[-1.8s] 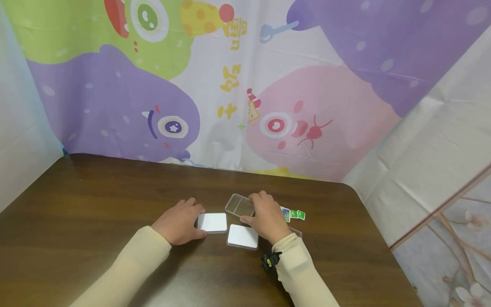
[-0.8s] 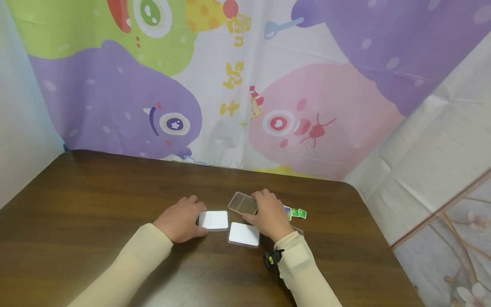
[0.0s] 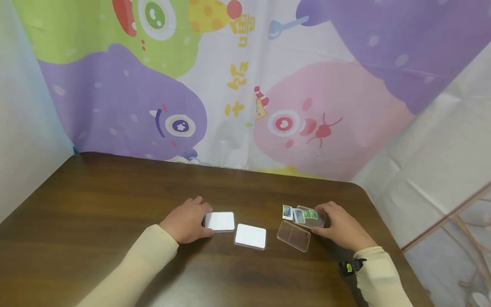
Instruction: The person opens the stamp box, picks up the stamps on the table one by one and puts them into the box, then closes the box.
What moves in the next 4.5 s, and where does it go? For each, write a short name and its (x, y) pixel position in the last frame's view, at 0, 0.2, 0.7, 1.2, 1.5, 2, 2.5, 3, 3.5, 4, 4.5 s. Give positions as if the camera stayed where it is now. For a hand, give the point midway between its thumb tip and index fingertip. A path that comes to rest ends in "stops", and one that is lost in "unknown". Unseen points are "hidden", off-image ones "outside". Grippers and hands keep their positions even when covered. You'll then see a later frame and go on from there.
clear plastic lid: (310, 217) (322, 224) (331, 234) stops
right hand: (307, 216) (320, 222) (329, 235) (323, 222) (285, 211) (252, 235) (258, 236) (272, 217) (282, 212) (277, 213) (273, 212)

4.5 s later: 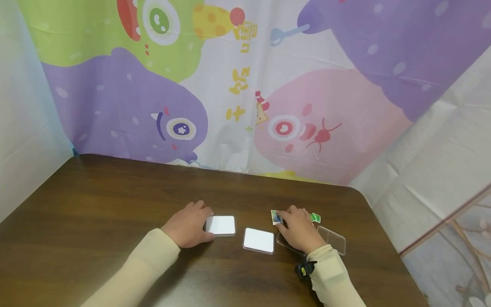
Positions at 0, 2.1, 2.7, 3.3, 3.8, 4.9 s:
blue landscape stamp: (277, 217) (279, 219) (278, 219) (277, 222) (278, 220) (231, 214)
right hand: (272, 216) (272, 215) (272, 213) (274, 213) (275, 212) (230, 207)

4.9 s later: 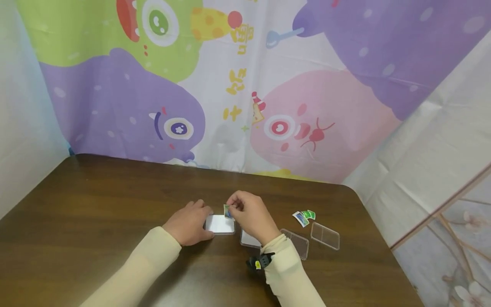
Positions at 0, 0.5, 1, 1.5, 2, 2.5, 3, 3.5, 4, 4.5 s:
blue landscape stamp: (229, 211) (222, 216) (216, 222) stops
right hand: (228, 204) (222, 208) (217, 212) (218, 212) (214, 214) (216, 218) (217, 225) (217, 224) (218, 222) (218, 221)

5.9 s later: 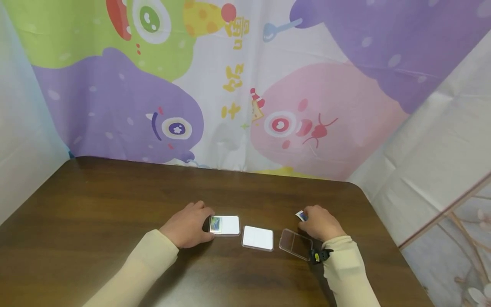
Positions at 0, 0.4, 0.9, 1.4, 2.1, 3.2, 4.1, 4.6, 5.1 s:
blue landscape stamp: (302, 216) (296, 218) (292, 218) (291, 221) (286, 220) (283, 220) (282, 217) (280, 215) (280, 213)
right hand: (297, 218) (292, 222) (290, 217) (290, 220) (283, 218) (283, 213) (282, 212) (280, 210) (279, 208)

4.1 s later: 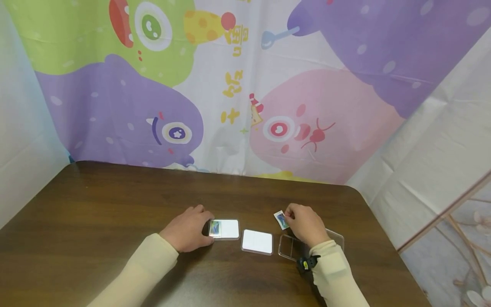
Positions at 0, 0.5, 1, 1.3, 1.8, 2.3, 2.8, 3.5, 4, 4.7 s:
blue landscape stamp: (282, 220) (279, 218) (279, 216) (277, 216) (263, 217) (233, 221) (232, 226) stops
right hand: (281, 215) (279, 213) (278, 212) (277, 211) (263, 213) (236, 216) (234, 218) (231, 231) (230, 232) (230, 225)

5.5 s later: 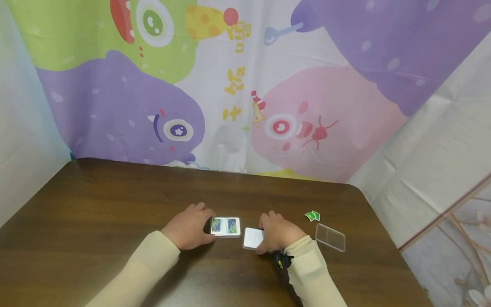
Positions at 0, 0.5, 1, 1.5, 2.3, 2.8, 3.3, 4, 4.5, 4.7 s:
white stamp box base: (226, 227) (224, 226) (212, 215) (206, 209) stops
white stamp box base: (255, 239) (253, 235) (253, 234) (251, 233) (243, 233) stops
blue landscape stamp: (217, 225) (216, 225) (203, 214) (199, 213) (194, 209) stops
blue landscape stamp: (232, 226) (231, 225) (218, 212) (209, 206) stops
green stamp: (310, 216) (310, 216) (310, 216) (310, 216) (310, 216) (308, 215) (301, 219) (299, 216) (277, 212) (269, 216)
left hand: (213, 225) (213, 223) (201, 214) (211, 209) (226, 231) stops
right hand: (256, 237) (254, 233) (253, 233) (250, 231) (245, 225) (301, 214) (297, 218) (294, 215) (271, 211) (264, 214)

